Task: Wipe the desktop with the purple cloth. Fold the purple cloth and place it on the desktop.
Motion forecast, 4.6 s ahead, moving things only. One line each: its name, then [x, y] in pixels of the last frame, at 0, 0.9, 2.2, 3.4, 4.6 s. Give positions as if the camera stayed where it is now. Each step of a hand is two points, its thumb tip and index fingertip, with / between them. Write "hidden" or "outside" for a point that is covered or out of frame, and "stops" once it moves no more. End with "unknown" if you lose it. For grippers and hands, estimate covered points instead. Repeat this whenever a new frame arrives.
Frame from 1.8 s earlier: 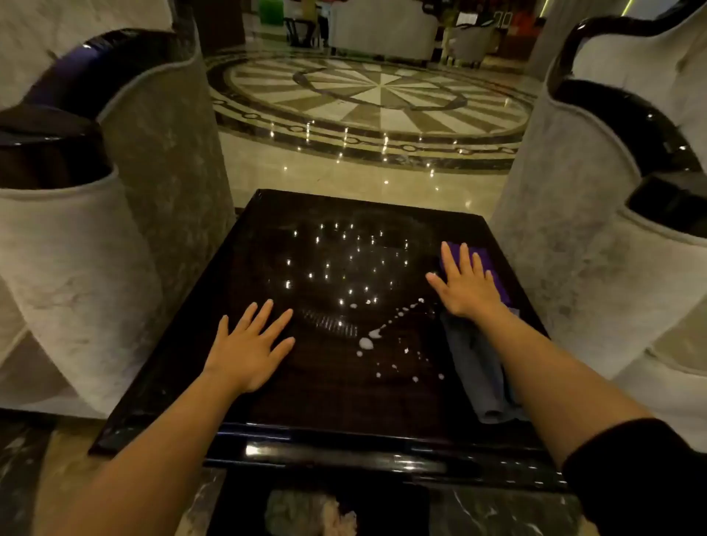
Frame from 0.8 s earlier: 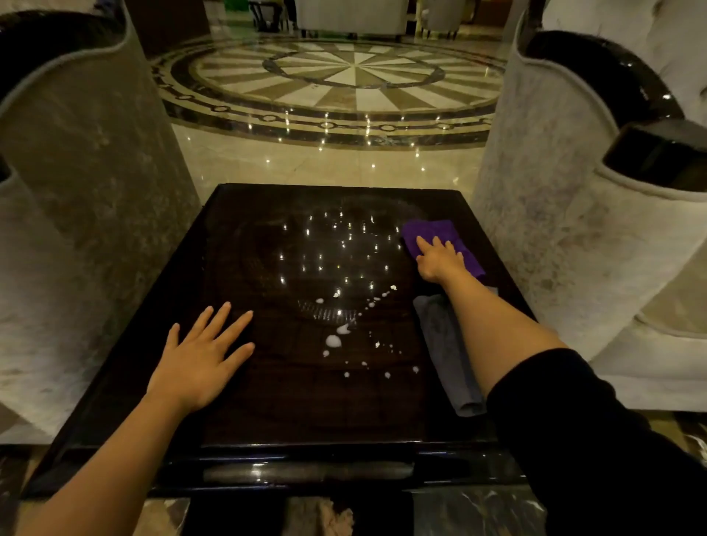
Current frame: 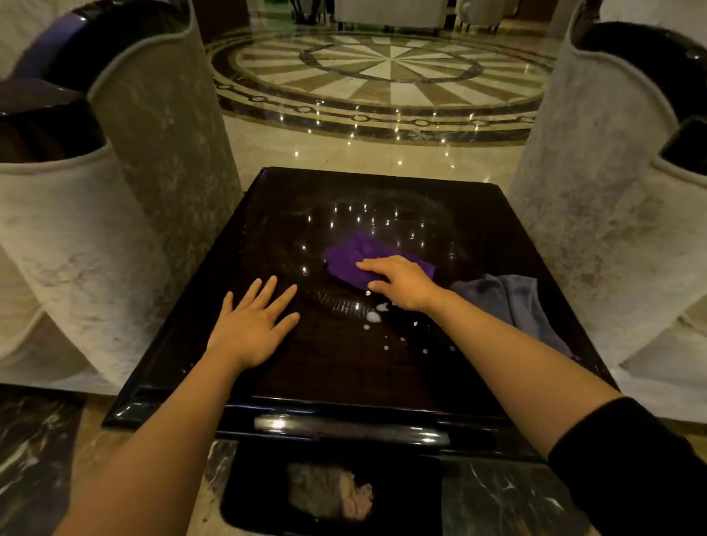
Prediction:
purple cloth: [373, 263] [359, 306] [406, 272] [384, 345] [334, 456]
left hand: [295, 313]/[293, 281] [295, 312]/[295, 281] [294, 310]/[292, 279] [295, 312]/[291, 282] [324, 410]/[344, 398]
right hand: [368, 283]/[357, 259] [352, 311]/[345, 282] [402, 256]/[392, 247] [378, 341]/[368, 316] [341, 425]/[338, 378]

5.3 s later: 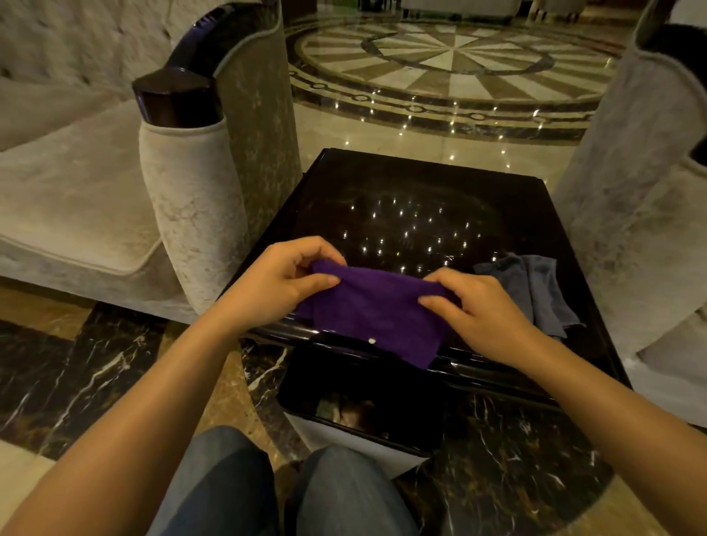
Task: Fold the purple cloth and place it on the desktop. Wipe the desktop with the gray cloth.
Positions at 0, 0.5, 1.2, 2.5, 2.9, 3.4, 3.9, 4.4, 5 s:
purple cloth: [373, 311] [383, 324] [390, 344] [402, 280] [402, 288] [385, 287] [428, 223] [518, 220] [520, 226]
left hand: [340, 276]/[352, 267] [345, 285]/[363, 271] [355, 307]/[372, 303] [363, 258]/[372, 251] [371, 256]/[371, 249] [346, 266]/[349, 244] stops
right hand: [416, 292]/[406, 288] [419, 290]/[411, 281] [422, 313]/[414, 305] [431, 262]/[427, 251] [435, 270]/[435, 268] [391, 314]/[374, 278] [426, 229]/[428, 210] [507, 221]/[528, 219] [502, 256]/[511, 235]

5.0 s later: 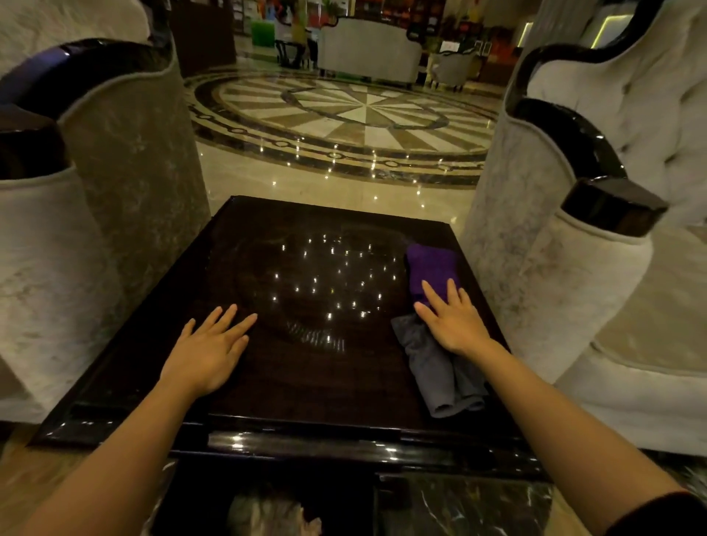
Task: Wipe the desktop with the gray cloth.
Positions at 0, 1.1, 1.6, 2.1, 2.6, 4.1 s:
gray cloth: [440, 367] [337, 356] [264, 460] [343, 286] [337, 283] [454, 348]
right hand: [417, 307]/[424, 284] [324, 351]/[330, 311] [272, 450]/[238, 419] [340, 277]/[337, 249] [322, 279]/[323, 260] [417, 332]/[436, 307]

